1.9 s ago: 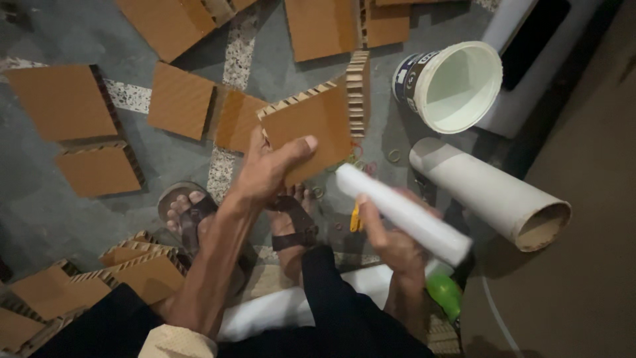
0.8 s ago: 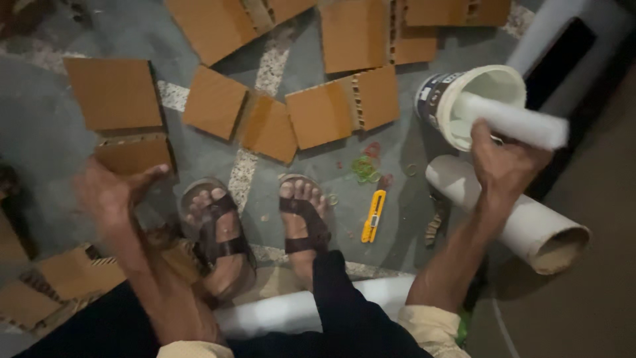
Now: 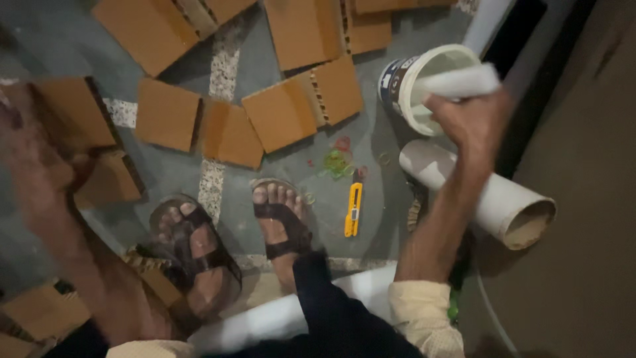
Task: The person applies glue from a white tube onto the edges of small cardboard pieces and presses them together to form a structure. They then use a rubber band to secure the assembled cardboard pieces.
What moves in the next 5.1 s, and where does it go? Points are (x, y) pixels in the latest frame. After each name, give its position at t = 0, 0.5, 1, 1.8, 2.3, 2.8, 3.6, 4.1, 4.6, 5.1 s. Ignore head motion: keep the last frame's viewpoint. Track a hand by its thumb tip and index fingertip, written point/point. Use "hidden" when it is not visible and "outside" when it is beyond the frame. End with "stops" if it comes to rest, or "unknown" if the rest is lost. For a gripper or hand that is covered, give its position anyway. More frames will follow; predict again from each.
white foam glue applicator stick: (459, 84) (502, 104) (498, 125) (397, 204) (417, 210) (403, 197) (398, 193) (388, 224) (389, 195) (404, 190)
hinged honeycomb cardboard piece: (81, 134) (92, 141) (48, 114) (256, 147) (253, 148) (272, 159) (277, 172) (256, 148) (265, 155) (259, 154)
left hand: (88, 160)/(19, 86) (78, 169)/(6, 124) (60, 186)/(9, 139) (245, 196)/(264, 159) (243, 189)/(254, 154) (256, 209)/(265, 173) (252, 211)/(268, 162) (233, 189)/(250, 151) (240, 197)/(255, 150) (240, 193)/(256, 148)
right hand: (432, 100)/(453, 84) (480, 101)/(478, 100) (493, 134)/(474, 117) (343, 188)/(354, 174) (363, 193)/(383, 176) (349, 170)/(363, 159) (342, 174)/(347, 174) (342, 206)/(349, 197) (334, 176)/(346, 166) (344, 174)/(354, 166)

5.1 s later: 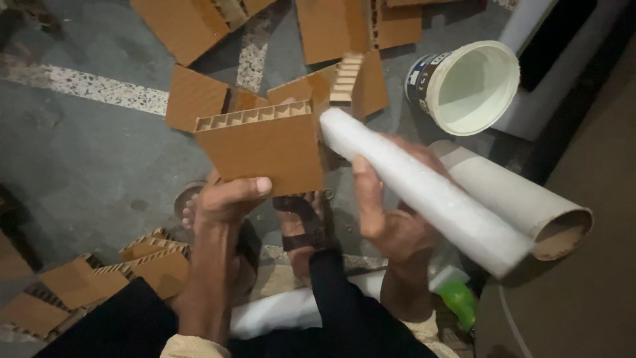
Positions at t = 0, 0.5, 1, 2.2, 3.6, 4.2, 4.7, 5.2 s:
white foam glue applicator stick: (424, 191) (453, 248) (379, 236) (399, 237) (475, 217) (421, 176) (408, 159) (402, 159)
hinged honeycomb cardboard piece: (278, 147) (279, 131) (293, 134) (307, 134) (300, 132) (277, 129) (270, 131) (267, 130)
left hand: (259, 185)/(276, 141) (265, 170)/(280, 142) (295, 178)/(304, 157) (309, 184)/(305, 156) (299, 172)/(300, 144) (264, 150)/(275, 136) (257, 147)/(268, 148) (255, 149)/(266, 140)
right hand: (362, 171)/(373, 163) (381, 211)/(387, 205) (344, 199)/(349, 185) (363, 206)/(368, 200) (448, 181)/(464, 178) (417, 171)/(444, 150) (411, 175)/(431, 154) (403, 165)/(420, 154)

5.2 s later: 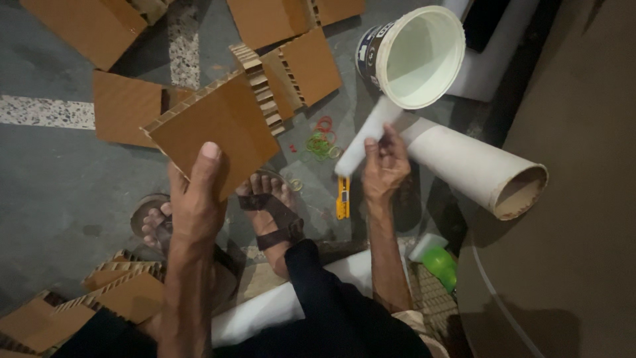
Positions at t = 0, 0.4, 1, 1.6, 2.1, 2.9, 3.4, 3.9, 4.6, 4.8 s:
white foam glue applicator stick: (368, 137) (379, 145) (387, 124) stops
hinged honeycomb cardboard piece: (219, 129) (209, 127) (264, 160) (284, 166) (294, 144) (298, 143) (269, 145) (114, 163) (118, 158) (119, 154)
left hand: (208, 152)/(220, 139) (197, 152)/(205, 132) (246, 203)/(248, 151) (224, 214)/(238, 162) (247, 182)/(248, 159) (265, 177)/(244, 123) (244, 201)/(230, 122) (81, 215)/(59, 145) (81, 185)/(67, 149) (79, 180)/(64, 146)
right hand: (370, 142)/(385, 129) (377, 156)/(389, 153) (345, 180)/(354, 165) (363, 162)/(360, 131) (351, 171)/(365, 139) (338, 191)/(357, 164) (308, 187)/(332, 155) (191, 192)/(191, 180) (162, 187)/(136, 146) (162, 187)/(141, 142)

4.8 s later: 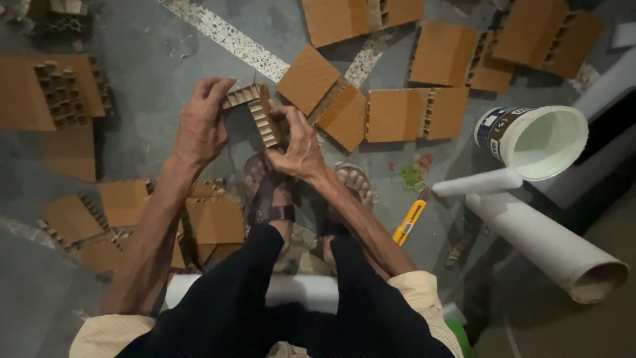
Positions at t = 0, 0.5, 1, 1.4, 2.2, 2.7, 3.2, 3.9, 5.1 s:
hinged honeycomb cardboard piece: (256, 106) (261, 106) (287, 109) stops
left hand: (219, 109)/(232, 81) (223, 108)/(236, 88) (258, 111)/(269, 92) (282, 120)/(268, 86) (284, 119)/(269, 91) (290, 120)/(273, 91) stops
right hand: (267, 147)/(274, 106) (266, 148)/(277, 112) (287, 148)/(303, 115) (285, 149)/(301, 96) (285, 162)/(295, 96) (285, 158)/(297, 93) (279, 159)/(296, 95) (309, 92)/(301, 81) (311, 136)/(297, 97)

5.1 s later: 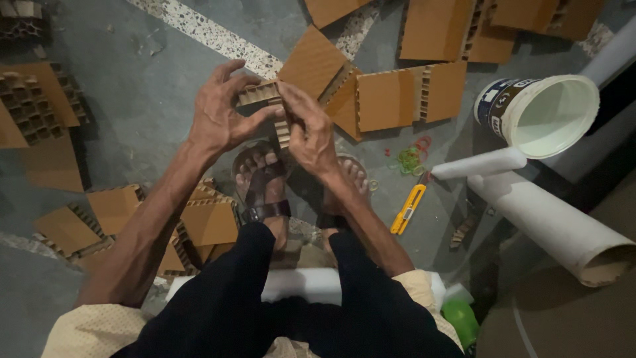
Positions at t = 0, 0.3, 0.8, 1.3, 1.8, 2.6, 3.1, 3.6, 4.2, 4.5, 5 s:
hinged honeycomb cardboard piece: (272, 100) (274, 101) (274, 100) (260, 103) (260, 104) (261, 106) (273, 102) (273, 102) (273, 102) (273, 102) (275, 94)
red rubber band: hidden hidden hidden hidden hidden hidden (388, 155) (307, 117) (305, 104) (304, 98) (303, 91)
left hand: (278, 113)/(258, 81) (278, 110)/(258, 79) (279, 112)/(256, 80) (260, 115)/(235, 87) (264, 118)/(229, 67) (268, 120)/(237, 76) (277, 125)/(245, 58) (295, 111)/(299, 107) (232, 74)/(249, 43) (242, 104)/(265, 50) (246, 106)/(268, 48)
right hand: (301, 126)/(283, 86) (306, 135)/(285, 97) (306, 157)/(288, 120) (377, 174)/(383, 158) (406, 172)/(422, 154) (413, 169)/(435, 149) (390, 169)/(422, 141) (316, 124)/(330, 59) (336, 115)/(339, 87) (302, 147)/(324, 58) (277, 138)/(291, 54)

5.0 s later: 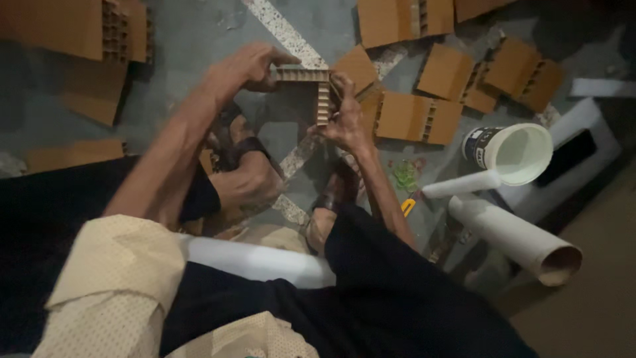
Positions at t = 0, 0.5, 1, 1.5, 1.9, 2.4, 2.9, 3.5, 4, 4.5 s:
hinged honeycomb cardboard piece: (316, 84) (326, 96) (339, 113) (337, 111) (339, 113) (301, 132) (316, 160) (348, 175) (356, 170) (346, 166)
red rubber band: (335, 92) (326, 106) (336, 120) (333, 120) (334, 124) (311, 150) (324, 160) (355, 170) (366, 165) (360, 162)
left hand: (286, 89)/(320, 50) (313, 83)/(307, 90) (327, 113)/(322, 112) (322, 115)/(318, 108) (324, 117)/(319, 113) (279, 132)/(287, 114) (316, 142)/(339, 128) (313, 149)/(340, 135) (314, 139)/(343, 132) (316, 135)/(353, 121)
right hand: (299, 128)/(334, 61) (328, 112)/(349, 87) (337, 101)/(346, 97) (336, 108)/(349, 103) (342, 113)/(354, 108) (402, 155)/(408, 84) (392, 153)/(387, 129) (421, 163)/(419, 145) (418, 158)/(420, 144) (401, 182)/(409, 136)

